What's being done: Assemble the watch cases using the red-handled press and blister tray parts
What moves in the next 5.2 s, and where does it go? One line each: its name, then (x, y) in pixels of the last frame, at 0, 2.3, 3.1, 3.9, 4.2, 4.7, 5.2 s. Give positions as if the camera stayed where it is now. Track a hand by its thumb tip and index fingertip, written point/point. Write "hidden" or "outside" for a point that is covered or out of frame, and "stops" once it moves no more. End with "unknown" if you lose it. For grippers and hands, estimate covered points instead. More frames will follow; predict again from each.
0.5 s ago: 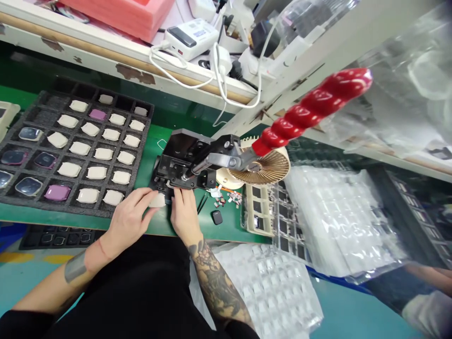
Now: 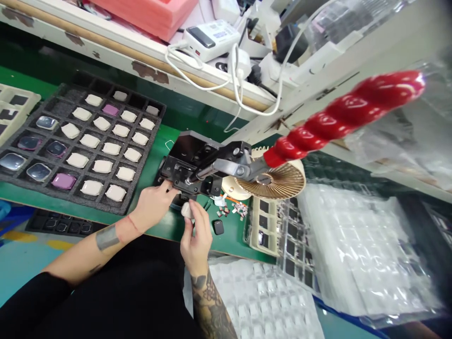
black tweezers: (207, 204) (223, 231) (212, 229) (215, 225) (263, 250) (290, 247) (195, 216)
white watch case: (187, 210) hidden (87, 98) (87, 98) hidden hidden hidden
white watch case: (47, 122) (130, 193) (176, 214) (177, 211) (185, 212) (187, 217) (188, 218)
left hand: (168, 193)/(173, 191) (140, 204)/(142, 186) (184, 221)/(186, 205) (183, 217)/(185, 203) (183, 214)/(182, 203) (181, 217)/(180, 211) (182, 219)/(180, 211)
right hand: (189, 219)/(189, 201) (218, 232)/(217, 226) (196, 225)/(198, 219) (206, 221)/(210, 220) (267, 250)/(264, 248) (286, 235)/(294, 228) (254, 229)/(252, 220)

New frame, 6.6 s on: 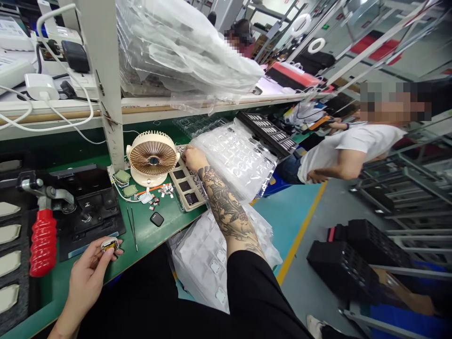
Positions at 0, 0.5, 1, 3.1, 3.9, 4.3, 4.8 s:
white watch case: (109, 246) (111, 245) (109, 246) (91, 259) (74, 258) (76, 262) (85, 257)
white watch back cover: hidden hidden hidden (170, 239) (80, 257) (68, 261) (79, 256)
left hand: (112, 250)/(112, 239) (113, 250)/(113, 239) (112, 248)/(108, 241) (79, 265)/(81, 254) (59, 276)/(58, 250) (60, 273)/(65, 250) (68, 266)/(75, 254)
right hand: (185, 157)/(184, 160) (186, 161)/(183, 161) (189, 160)/(185, 159) (166, 244)/(170, 234) (84, 267)/(69, 262) (76, 268)/(59, 265) (82, 256)/(81, 253)

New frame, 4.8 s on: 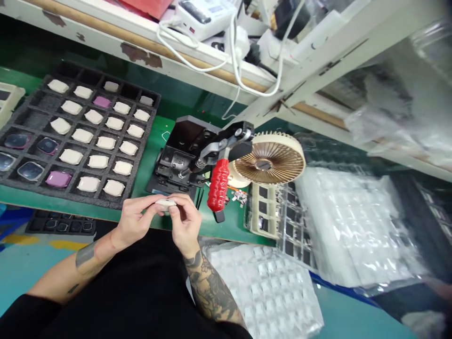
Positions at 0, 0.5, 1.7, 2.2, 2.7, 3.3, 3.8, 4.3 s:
red press handle: (219, 185) hidden (334, 102) (280, 140) (218, 183) stops
black tweezers: (200, 199) (200, 199) (200, 199) (200, 199) (200, 199) (211, 220) (224, 222) (214, 223)
white watch case: hidden hidden (188, 203) (49, 126) (47, 105) (46, 101) stops
white watch case: (166, 204) (162, 206) (178, 194) (173, 178) hidden hidden hidden hidden
purple watch case: (47, 145) (47, 145) (47, 145) (47, 145) (47, 145) (41, 140) (177, 204) (179, 207)
white watch back cover: (166, 202) (162, 206) hidden (173, 178) hidden hidden hidden hidden
left hand: (161, 204)/(167, 198) (169, 217)/(163, 202) (176, 204)/(184, 188) (43, 126)/(42, 119) (42, 103)/(41, 94) (48, 148)/(59, 142) (184, 207)/(184, 197) (182, 211)/(183, 198)

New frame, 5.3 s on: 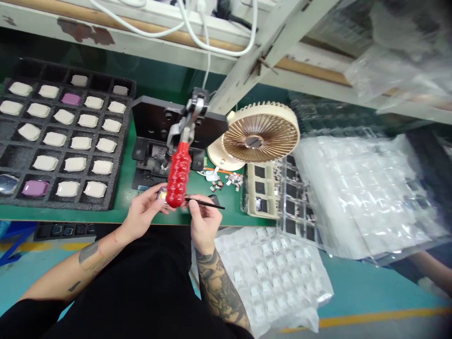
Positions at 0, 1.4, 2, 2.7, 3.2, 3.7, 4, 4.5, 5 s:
black tweezers: (206, 203) (195, 196) stops
purple watch case: (163, 196) (174, 204) (172, 204) (173, 207) (172, 208) (173, 207) (171, 207) (174, 202) (176, 207)
left hand: (164, 197)/(166, 184) (176, 209)/(176, 200) (174, 210)/(174, 198) (173, 213)/(175, 201) (171, 213)/(175, 202) (172, 212)/(176, 202) (172, 212)/(175, 202) (174, 209)/(172, 198) (180, 211)/(181, 209)
right hand: (190, 202)/(189, 198) (284, 215)/(296, 209) (332, 208)/(320, 193) (323, 195)/(316, 191) (322, 200)/(314, 193) (305, 215)/(297, 207) (312, 216)/(302, 205) (313, 210)/(308, 203) (192, 207)/(186, 205)

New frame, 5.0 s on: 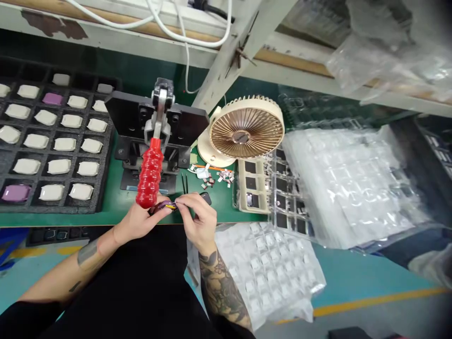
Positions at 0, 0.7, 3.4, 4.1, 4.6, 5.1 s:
purple watch case: (165, 205) (161, 203) hidden hidden (170, 210) (142, 197)
purple watch back cover: hidden hidden (308, 291) (291, 273) (272, 253) (142, 196)
right hand: (180, 204)/(174, 202) (165, 217)/(168, 200) (300, 294)/(301, 283) (334, 289)/(331, 292) (269, 256)/(270, 246) (145, 206)/(142, 194)

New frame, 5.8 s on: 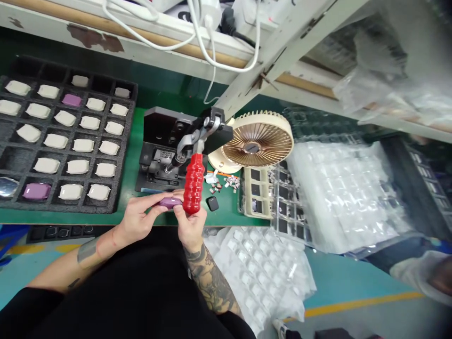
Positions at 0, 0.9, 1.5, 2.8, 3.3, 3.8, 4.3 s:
black tweezers: (195, 198) (195, 198) (195, 198) (195, 198) (195, 198) (214, 207) (206, 214)
white watch case: hidden hidden (167, 184) (21, 160) (16, 157) stops
purple watch case: (171, 202) (155, 208) (149, 183) hidden hidden hidden hidden
watch case with dark screen: (6, 187) (6, 187) (6, 187) hidden (2, 187) (89, 191) (162, 195)
white watch back cover: hidden hidden (167, 184) (21, 160) (16, 157) stops
purple watch back cover: (171, 201) (155, 207) (149, 183) hidden hidden hidden hidden
left hand: (166, 207)/(173, 197) (157, 217)/(156, 200) (148, 191)/(151, 177) (17, 161)/(15, 149) (9, 188)/(17, 180) unknown
right hand: (175, 203)/(169, 198) (164, 181)/(166, 163) (174, 191)/(169, 176) unknown

